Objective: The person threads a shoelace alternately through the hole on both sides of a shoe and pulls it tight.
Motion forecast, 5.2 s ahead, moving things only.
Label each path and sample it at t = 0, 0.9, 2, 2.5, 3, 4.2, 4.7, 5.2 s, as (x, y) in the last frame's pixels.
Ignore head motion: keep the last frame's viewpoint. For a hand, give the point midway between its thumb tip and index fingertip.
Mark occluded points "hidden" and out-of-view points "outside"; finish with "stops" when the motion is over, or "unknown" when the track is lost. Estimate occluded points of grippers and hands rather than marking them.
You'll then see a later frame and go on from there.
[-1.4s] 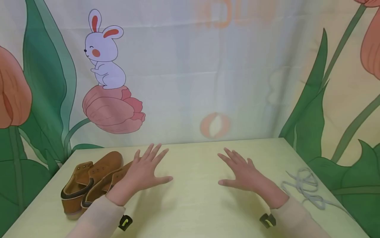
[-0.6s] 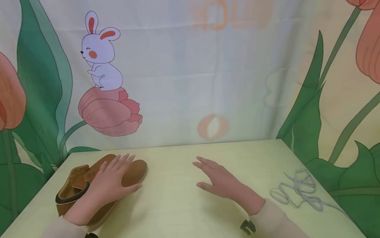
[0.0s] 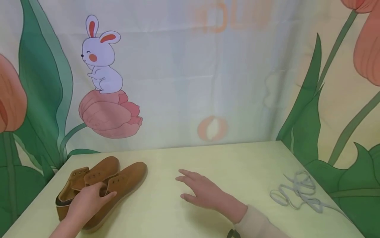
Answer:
brown leather shoe: (118, 192) (144, 185) (167, 182) (164, 185) (167, 185) stops
light gray shoelace: (302, 182) (302, 182) (294, 184) (296, 178) (254, 145) (217, 215) stops
left hand: (117, 184) (139, 188) (165, 186) (166, 184) (165, 184) (176, 175) (176, 175) (177, 178)
right hand: (177, 180) (203, 179) (277, 173) (275, 159) (278, 90) (184, 180) (186, 181) (183, 176)

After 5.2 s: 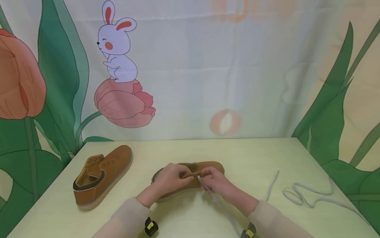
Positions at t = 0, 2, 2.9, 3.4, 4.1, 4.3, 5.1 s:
brown leather shoe: (189, 180) (196, 183) (193, 182) (193, 183) (193, 183) stops
light gray shoelace: (230, 215) (223, 160) (212, 194) (213, 195) (212, 194) (212, 194) (217, 151)
left hand: (188, 172) (191, 168) (183, 159) (183, 160) stops
right hand: (194, 171) (290, 88) (197, 166) (197, 165) (196, 162) (195, 160) (276, 85)

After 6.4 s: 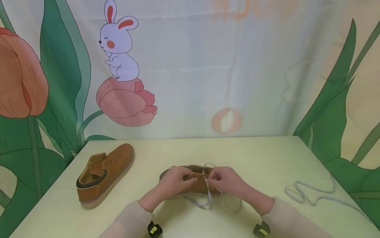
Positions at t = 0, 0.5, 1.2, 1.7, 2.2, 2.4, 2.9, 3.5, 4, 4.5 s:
brown leather shoe: (198, 183) (198, 183) (200, 184) (201, 172) (199, 183) stops
light gray shoelace: (210, 196) (209, 195) (201, 181) (195, 169) (206, 178) (205, 177) (206, 175) (203, 171) stops
left hand: (186, 174) (186, 176) (189, 177) (188, 173) (185, 177) (185, 176) (185, 161) stops
right hand: (203, 175) (194, 172) unknown

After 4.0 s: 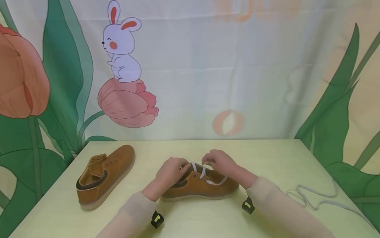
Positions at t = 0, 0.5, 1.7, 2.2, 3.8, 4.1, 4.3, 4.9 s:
left hand: (186, 162) (185, 161) (187, 161) (191, 172) (187, 168) (176, 164) (174, 167) (187, 164)
right hand: (198, 159) (196, 161) (201, 126) (198, 161) (190, 169) unknown

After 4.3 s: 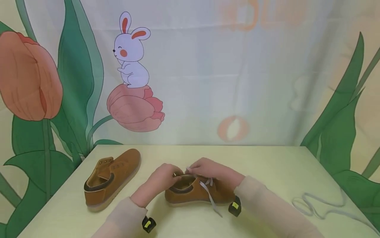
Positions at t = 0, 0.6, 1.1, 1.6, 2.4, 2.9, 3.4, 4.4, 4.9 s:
brown leather shoe: (200, 192) (205, 191) (203, 192) (202, 191) (201, 191) (203, 191) (206, 191) (209, 188) (232, 179)
light gray shoelace: (208, 184) (209, 180) (210, 183) (208, 186) (206, 190) (209, 184) (208, 180) (287, 149) (287, 149)
left hand: (179, 171) (192, 169) (192, 171) (193, 171) (191, 173) (192, 170) (193, 170) (182, 176) (205, 168)
right hand: (186, 164) (212, 137) (207, 175) (202, 172) (198, 171) (196, 164) (203, 108) (222, 198) (229, 207)

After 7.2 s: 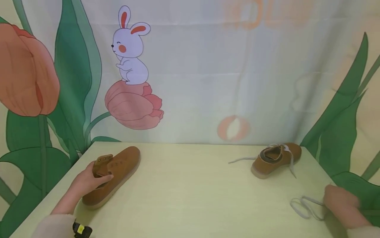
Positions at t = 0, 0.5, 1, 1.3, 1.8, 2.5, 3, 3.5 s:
brown leather shoe: (113, 175) (156, 177) (197, 175) (201, 175) (204, 179) (209, 183) stops
light gray shoelace: hidden (291, 221) (273, 216) (272, 217) (261, 220) (259, 222) (255, 220) (251, 217)
left hand: (110, 162) (150, 164) (186, 161) (192, 165) (197, 172) (201, 174) stops

